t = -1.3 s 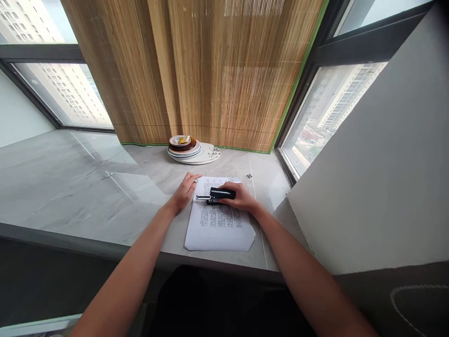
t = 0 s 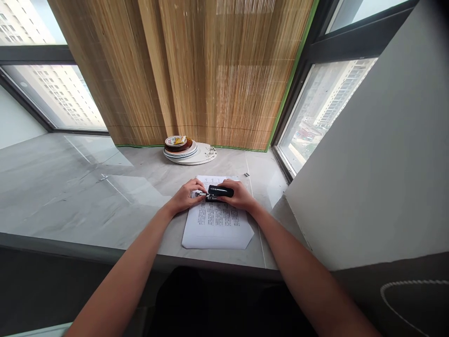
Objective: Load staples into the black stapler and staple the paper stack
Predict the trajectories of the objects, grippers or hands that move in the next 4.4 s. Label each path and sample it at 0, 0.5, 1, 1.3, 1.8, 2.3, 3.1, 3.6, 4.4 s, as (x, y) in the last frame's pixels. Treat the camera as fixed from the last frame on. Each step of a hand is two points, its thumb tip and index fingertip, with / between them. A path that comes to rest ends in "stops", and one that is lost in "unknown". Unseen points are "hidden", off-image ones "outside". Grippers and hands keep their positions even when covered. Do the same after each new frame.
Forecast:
black stapler: (220, 194) (226, 190) (214, 200) (220, 201) (231, 210) (231, 210) (231, 210) (224, 202) (258, 191)
left hand: (206, 196)/(207, 195) (203, 194)/(206, 194) (200, 186)/(196, 186) (194, 179)/(193, 183) (178, 175)/(181, 182) (135, 192)/(137, 197) (159, 194)/(161, 197) (159, 195)/(161, 196) (225, 193)/(227, 184)
right hand: (216, 198)/(216, 191) (224, 195)/(224, 187) (212, 205)/(210, 195) (219, 209)/(218, 202) (229, 183)/(228, 176) (176, 185)/(179, 173) (220, 179)/(217, 174) (225, 208)/(221, 198) (260, 191)/(258, 182)

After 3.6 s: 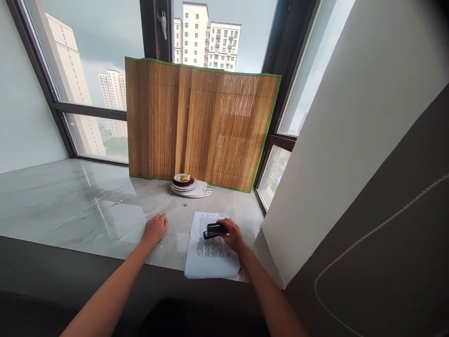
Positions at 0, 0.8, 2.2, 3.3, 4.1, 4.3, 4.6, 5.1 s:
black stapler: (216, 230) (244, 223) (238, 222) stops
stack of printed paper: (212, 246) (213, 243) (213, 233) stops
left hand: (166, 218)/(166, 220) (218, 221)/(220, 215) (224, 237)/(233, 228) stops
right hand: (218, 232)/(215, 224) (244, 222)/(243, 215) (235, 220)/(229, 211) (237, 221)/(228, 214) (237, 221)/(228, 215) (237, 221)/(227, 214) (237, 223)/(226, 215) (239, 220)/(231, 212)

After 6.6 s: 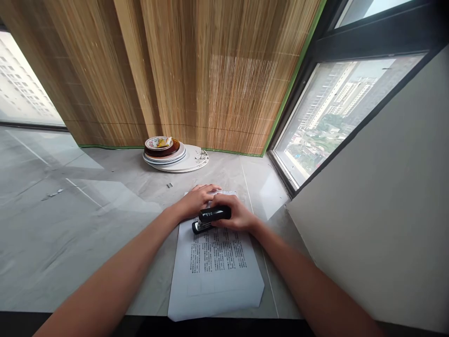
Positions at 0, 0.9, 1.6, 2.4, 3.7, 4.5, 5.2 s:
black stapler: (213, 217) (210, 213) (214, 211) (214, 211) (229, 182) (219, 187) (216, 211)
left hand: (216, 204)/(221, 204) (209, 196)/(220, 191) (202, 193)/(214, 195) (201, 193)/(215, 195) (201, 178)/(203, 170) (205, 185)/(211, 180) (207, 182)/(211, 182)
right hand: (213, 224)/(215, 213) (212, 218)/(218, 212) (230, 186)/(245, 199) (228, 201)/(234, 211) (226, 188)/(228, 186) (230, 192)/(214, 187) (214, 220)/(213, 210)

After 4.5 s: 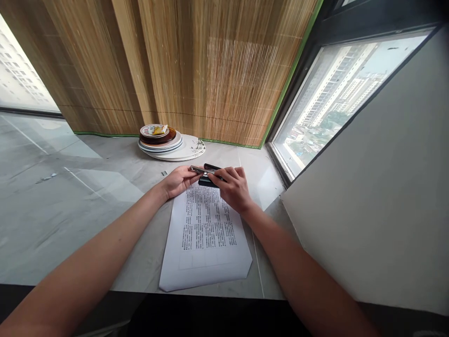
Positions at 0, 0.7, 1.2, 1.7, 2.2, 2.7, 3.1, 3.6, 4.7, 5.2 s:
black stapler: (213, 176) (209, 199) (210, 201) (210, 201) (210, 201) (210, 201) (211, 200) (227, 173) (224, 177) (224, 177)
short strip of staples: (164, 173) (164, 173) (164, 173) (164, 173) (171, 169) (179, 165) (185, 162) (196, 166) (201, 174) (198, 178)
short strip of staples: hidden (200, 171) (206, 178) (208, 184) (239, 174) (235, 174) stops
left hand: (198, 174)/(205, 169) (200, 171)/(205, 171) (207, 182)/(204, 185) (208, 185)/(205, 187) (191, 162)/(190, 168) (171, 174)/(163, 174) (187, 164)/(187, 160) (197, 169)/(199, 164) (206, 176)/(206, 172) (208, 182)/(209, 178)
right hand: (223, 180)/(207, 175) (205, 206)/(205, 197) (208, 186)/(205, 176) (209, 185)/(208, 184) (241, 173)/(239, 172) (238, 173)/(236, 174) (220, 191)/(213, 189) (228, 174)/(228, 169) (225, 178)/(225, 173) (225, 179)/(225, 173)

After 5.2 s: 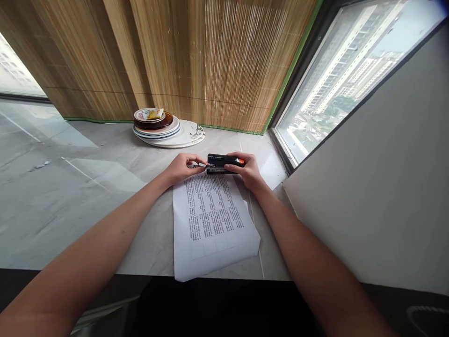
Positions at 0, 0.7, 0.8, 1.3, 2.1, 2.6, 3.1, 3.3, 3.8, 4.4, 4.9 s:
black stapler: (224, 164) (224, 166) (220, 172) (203, 181) (163, 197) (163, 197) (206, 189) (206, 183) (241, 164) (230, 167) (226, 170)
stack of printed paper: (213, 221) (213, 221) (213, 221) (213, 221) (213, 221) (213, 221) (213, 221) (213, 221) (194, 211) (189, 213) (189, 213)
left hand: (207, 169)/(208, 165) (207, 172)/(210, 162) (208, 178)/(212, 165) (177, 139)/(181, 140) (97, 128)/(118, 154) (161, 135)/(154, 152) (187, 155)/(189, 156) (200, 168)/(202, 166) (211, 182)/(219, 170) (213, 187)/(226, 180) (214, 187)/(225, 182)
right hand: (225, 165)/(225, 159) (227, 169)/(225, 162) (223, 173)/(221, 166) (204, 189)/(208, 179) (159, 178)/(156, 167) (212, 177)/(204, 171) (198, 184)/(199, 177) (206, 184)/(202, 171) (246, 166)/(236, 156) (223, 165)/(216, 157) (218, 168)/(214, 164)

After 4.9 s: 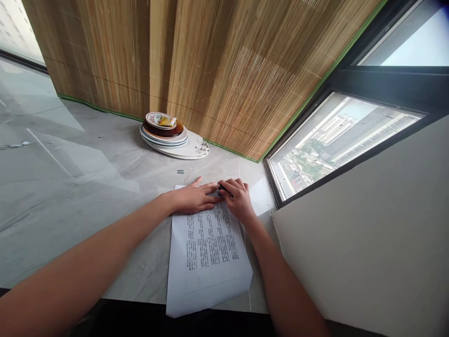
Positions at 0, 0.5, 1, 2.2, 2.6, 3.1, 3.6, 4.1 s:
black stapler: (225, 190) (223, 191) (232, 188) (202, 201) (202, 204) (208, 205) stops
left hand: (213, 207)/(224, 203) (214, 207)/(221, 206) (212, 207)/(226, 204) (189, 170)/(198, 173) (195, 180)/(202, 185) (195, 179)/(202, 184) (196, 179)/(202, 185) (195, 176)/(203, 181)
right hand: (222, 190)/(218, 184) (220, 191)/(216, 188) (234, 192)/(232, 185) (207, 208)/(210, 206) (204, 210)/(207, 208) (220, 192)/(224, 203) (219, 191)/(234, 204) (220, 191)/(235, 203)

